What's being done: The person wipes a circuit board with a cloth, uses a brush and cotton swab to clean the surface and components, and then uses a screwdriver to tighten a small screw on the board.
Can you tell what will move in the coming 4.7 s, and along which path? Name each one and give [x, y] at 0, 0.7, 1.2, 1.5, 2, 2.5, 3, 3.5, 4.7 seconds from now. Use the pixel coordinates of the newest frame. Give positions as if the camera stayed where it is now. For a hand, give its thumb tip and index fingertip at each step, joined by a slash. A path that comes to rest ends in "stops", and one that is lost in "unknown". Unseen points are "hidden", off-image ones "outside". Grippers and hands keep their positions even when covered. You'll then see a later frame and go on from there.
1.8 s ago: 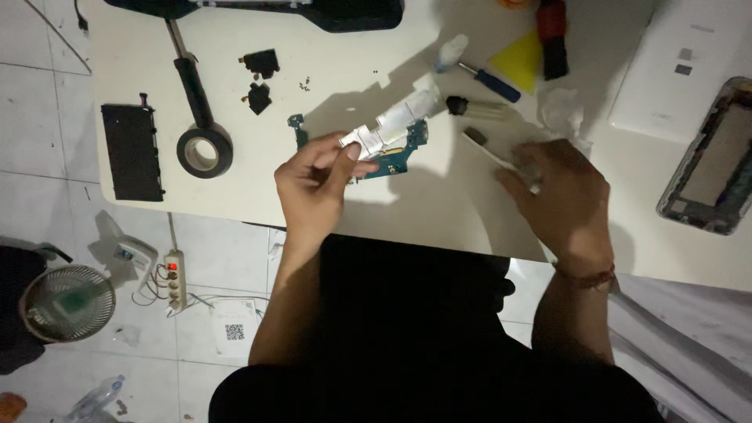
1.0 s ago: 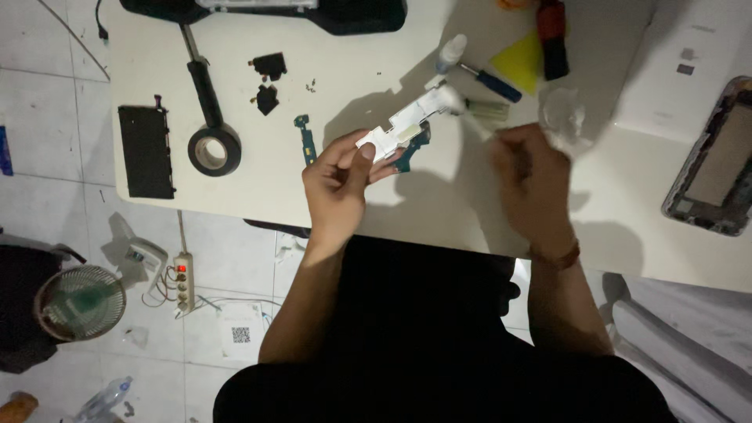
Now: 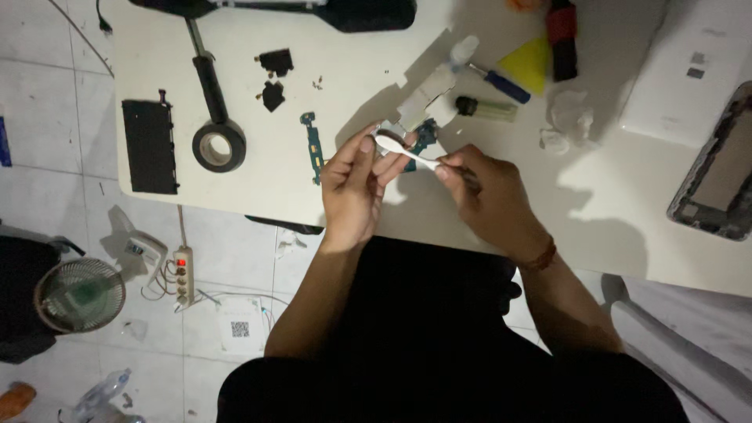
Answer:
silver metal shield plate: [415, 108] [414, 114] [418, 123] [419, 132] [458, 129] [493, 139] [430, 116] [364, 106] [331, 92]
white and teal toothbrush: [432, 165] [459, 162] [494, 129] [467, 163] [565, 133] [588, 103] stops
left hand: [364, 143]/[384, 125] [365, 142]/[387, 130] [368, 149]/[390, 138] [365, 150]/[385, 140] [401, 145]/[420, 134] [436, 146]/[454, 135] [371, 132]/[393, 118] [318, 130]/[340, 111] [278, 127]/[298, 110]
right hand: [438, 170]/[444, 167] [459, 157]/[461, 157] [491, 144]/[490, 140] [472, 167]/[474, 159] [582, 145]/[587, 140] [610, 145]/[609, 135] [578, 95]/[594, 85] outside unknown

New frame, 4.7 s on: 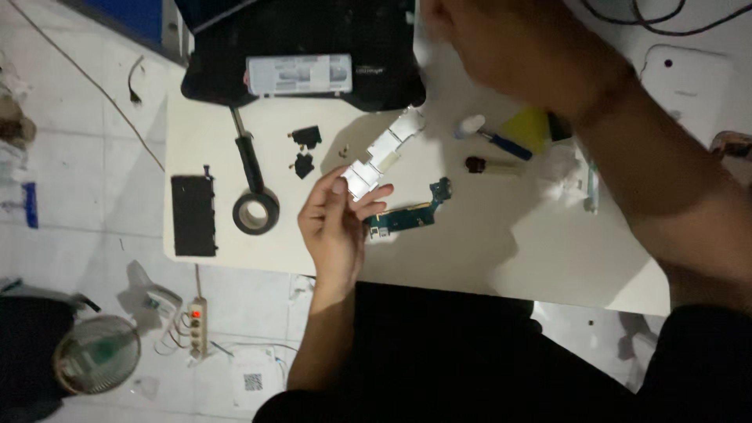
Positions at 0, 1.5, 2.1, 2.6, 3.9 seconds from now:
silver metal shield plate: [383, 152] [410, 159] [401, 157] [413, 160] [413, 161]
white cotton swab: hidden [402, 192] [413, 192] [410, 193] [419, 188]
left hand: [337, 182]/[352, 166] [379, 206]/[383, 183] [372, 203]/[376, 181] [380, 206]/[383, 184] [379, 205]/[384, 183]

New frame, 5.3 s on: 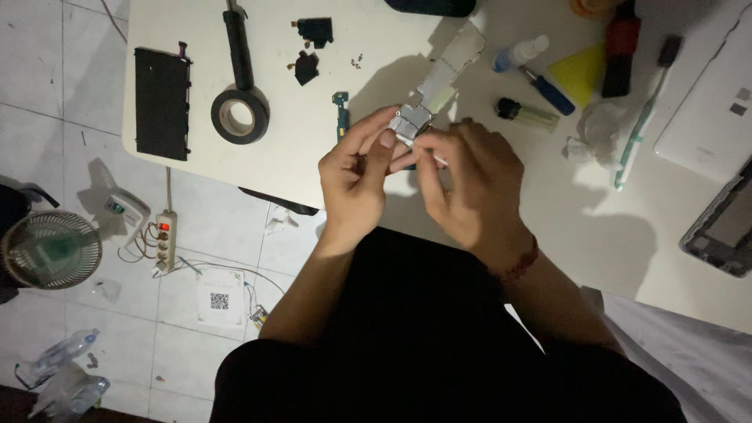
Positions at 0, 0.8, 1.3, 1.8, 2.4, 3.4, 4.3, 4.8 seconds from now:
silver metal shield plate: [437, 86] [439, 86] [439, 87] [446, 94] [449, 100] [439, 117] [436, 119] [434, 121]
white cotton swab: [423, 150] [438, 142] [442, 144] [440, 143] [453, 142] [453, 152] [470, 136] [460, 147]
left hand: [388, 135]/[399, 108] [390, 135]/[400, 109] [390, 136]/[399, 110] [398, 140]/[409, 116] [399, 140]/[411, 117] [381, 139]/[397, 120] stops
right hand: [421, 147]/[429, 138] [434, 148]/[438, 143] [436, 149]/[440, 145] [436, 148]/[442, 141] [449, 141]/[455, 135] [446, 149]/[460, 152] [463, 140]/[469, 142] [468, 148]/[472, 148]

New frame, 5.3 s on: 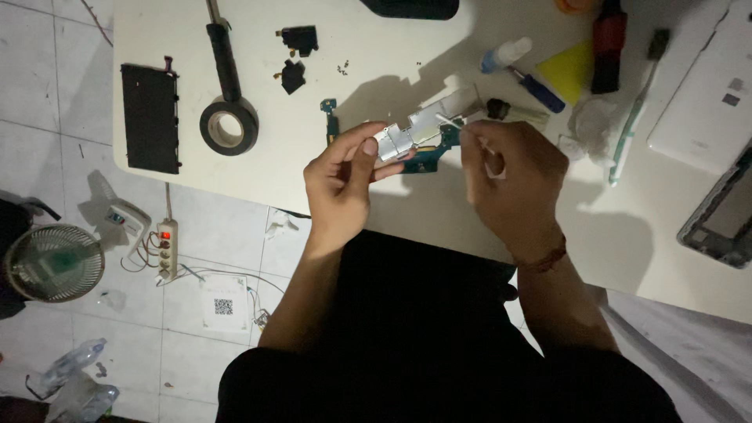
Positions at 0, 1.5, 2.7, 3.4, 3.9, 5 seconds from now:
silver metal shield plate: [427, 122] [429, 125] [428, 121] [428, 126] [428, 130] [424, 171]
white cotton swab: [464, 132] [442, 148] [448, 148] [458, 143] [488, 127] [459, 157]
left hand: [370, 142]/[385, 124] [376, 143]/[390, 125] [374, 142]/[387, 122] [374, 143]/[387, 126] [376, 152]/[385, 131] [403, 185]/[416, 160]
right hand: [460, 136]/[465, 136] [436, 151]/[445, 151] [443, 151]/[446, 152] [452, 140]/[456, 140] [495, 130]/[500, 127] [460, 154]/[467, 151]

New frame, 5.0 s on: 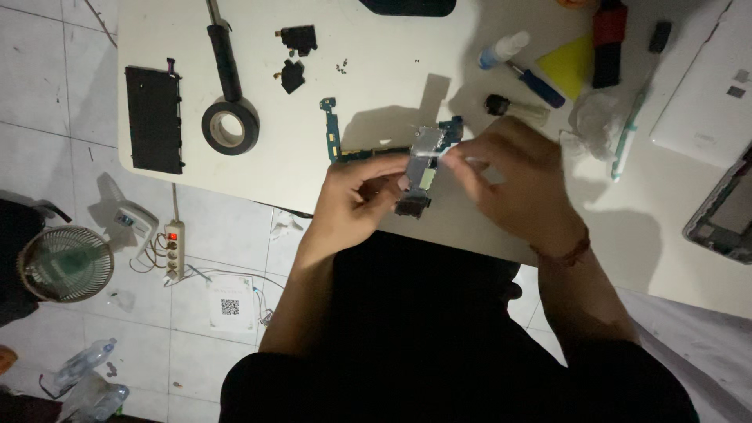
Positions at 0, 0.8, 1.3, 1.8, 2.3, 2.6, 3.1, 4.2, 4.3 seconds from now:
white cotton swab: [454, 155] [455, 144] [456, 142] [454, 152] [459, 139] [460, 140] [460, 141] [455, 143] [452, 154]

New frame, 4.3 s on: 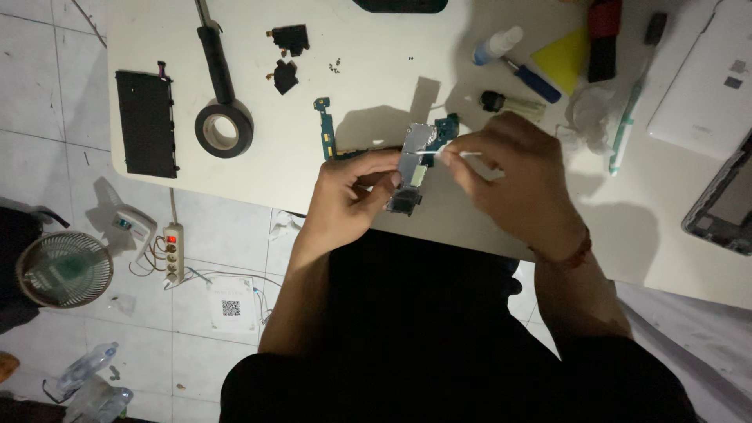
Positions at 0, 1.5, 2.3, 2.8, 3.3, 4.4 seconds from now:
silver metal shield plate: [412, 167] [413, 167] [415, 169] [412, 167] [416, 168] [426, 144]
white cotton swab: [449, 153] [446, 150] [451, 138] [453, 140] [457, 132] [467, 142]
left hand: [392, 180]/[404, 155] [392, 181]/[404, 157] [394, 180]/[406, 156] [393, 180]/[404, 157] [393, 180]/[408, 156] [400, 162]/[407, 152]
right hand: [450, 155]/[458, 150] [442, 147]/[463, 158] [445, 139]/[459, 134] [452, 140]/[460, 141] [450, 131]/[459, 130] [473, 138]/[478, 136]

